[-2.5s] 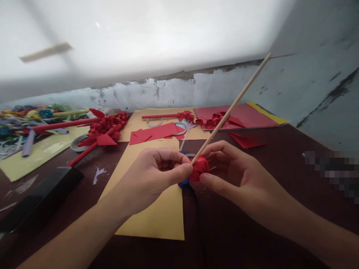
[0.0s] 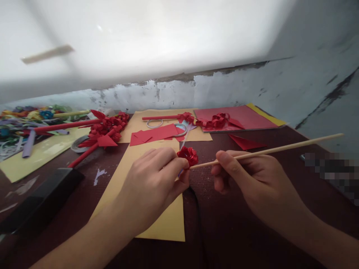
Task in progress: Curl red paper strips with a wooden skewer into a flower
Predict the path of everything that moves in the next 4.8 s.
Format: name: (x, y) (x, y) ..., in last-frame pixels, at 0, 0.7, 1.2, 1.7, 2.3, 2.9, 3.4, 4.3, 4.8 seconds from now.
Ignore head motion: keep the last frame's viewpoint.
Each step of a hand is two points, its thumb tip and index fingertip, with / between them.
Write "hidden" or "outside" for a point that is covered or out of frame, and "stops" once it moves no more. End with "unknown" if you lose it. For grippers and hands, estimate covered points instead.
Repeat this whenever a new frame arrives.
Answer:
wooden skewer: (266, 152) (272, 153) (265, 153) (264, 153) (263, 153) (261, 154) (259, 154) (250, 152) (246, 152)

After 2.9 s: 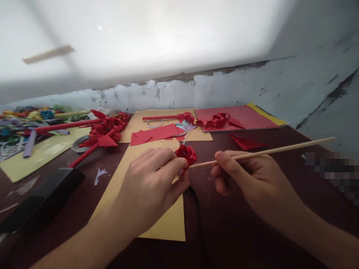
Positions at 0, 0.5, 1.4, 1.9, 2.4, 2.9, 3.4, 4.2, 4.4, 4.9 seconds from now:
wooden skewer: (261, 153) (259, 153) (250, 151) (246, 152) (248, 152) (249, 152) (250, 150) (243, 150) stops
left hand: (182, 166)/(186, 170) (181, 166)/(185, 168) (184, 167)/(189, 169) (183, 165)/(187, 170) (185, 166)/(189, 170) (183, 165)/(187, 170) (185, 167)/(189, 170) (190, 169)/(194, 169) (193, 176)/(193, 168) (191, 171)/(193, 168)
right hand: (211, 153)/(214, 178) (215, 154)/(213, 177) (214, 149)/(214, 175) (215, 149)/(212, 172) (213, 149)/(215, 175) (213, 150)/(213, 173) (214, 147)/(216, 176) (220, 143)/(217, 171) (220, 143)/(216, 171) (219, 145)/(215, 170)

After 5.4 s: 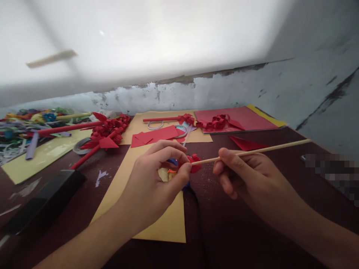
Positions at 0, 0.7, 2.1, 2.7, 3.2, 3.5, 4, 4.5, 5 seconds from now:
wooden skewer: (250, 152) (252, 153) (280, 158) (240, 202) (241, 203) stops
red paper flower: (194, 163) (193, 154) (191, 171) (198, 173) (200, 174) (201, 173) (201, 175) stops
left hand: (187, 163)/(191, 168) (184, 164)/(190, 168) (195, 162)/(197, 173) (201, 176)/(199, 184) (202, 173)/(200, 183) (201, 173)/(198, 184) (199, 167)/(201, 180) (199, 168)/(202, 181) (200, 174)/(194, 174)
right hand: (217, 148)/(215, 174) (220, 151)/(215, 172) (246, 149)/(226, 158) (205, 181)/(209, 182) (209, 186)/(209, 186) (208, 185)/(208, 181) (210, 187)/(209, 182) (211, 185)/(211, 179) (211, 190)/(210, 184)

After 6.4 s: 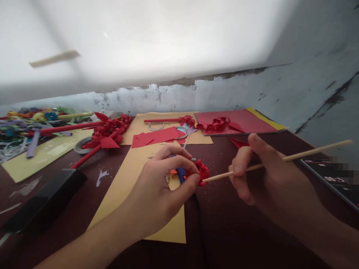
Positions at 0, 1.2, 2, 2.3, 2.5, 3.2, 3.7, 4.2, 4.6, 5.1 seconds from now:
wooden skewer: (277, 161) (259, 164) (261, 164) (254, 163) (244, 161) (230, 136) (241, 132) (251, 139) (262, 146) (262, 147)
red paper flower: (200, 173) (202, 182) (205, 190) (206, 194) (205, 195) (199, 176) (200, 174) (195, 165) stops
left hand: (196, 174)/(200, 178) (198, 178)/(200, 189) (200, 185)/(202, 198) (201, 193)/(202, 203) (201, 192)/(201, 203) (200, 177)/(202, 188) (197, 176)/(200, 183) (192, 173)/(197, 175) stops
right hand: (247, 133)/(238, 173) (232, 142)/(225, 177) (226, 144)/(222, 179) (221, 145)/(222, 181) (219, 145)/(217, 175) (204, 182)/(206, 180) (206, 186)/(209, 184) (213, 158)/(213, 170) (218, 157)/(220, 177) (213, 159)/(224, 183)

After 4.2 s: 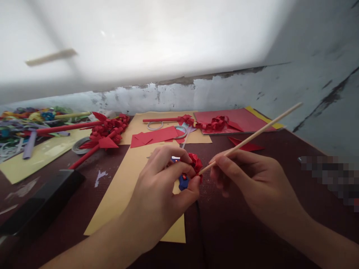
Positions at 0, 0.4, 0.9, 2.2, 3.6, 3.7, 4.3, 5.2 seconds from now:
wooden skewer: (250, 138) (261, 145) (261, 146) (252, 153) (263, 153) (262, 154) (260, 157) (264, 159)
red paper flower: (195, 164) (197, 165) (196, 165) (189, 175) (190, 174) (190, 174) (188, 171) (186, 170)
left hand: (191, 172)/(196, 175) (190, 174)/(197, 176) (190, 173)/(197, 176) (198, 183)/(196, 162) (200, 179)/(195, 162) (200, 179)/(195, 162) (202, 175)/(193, 160) (199, 179)/(191, 157)
right hand: (213, 157)/(212, 170) (217, 156)/(220, 177) (213, 158)/(223, 182) (219, 163)/(220, 180) (219, 161)/(218, 180) (221, 158)/(216, 178) (224, 154)/(220, 184) (220, 161)/(216, 181)

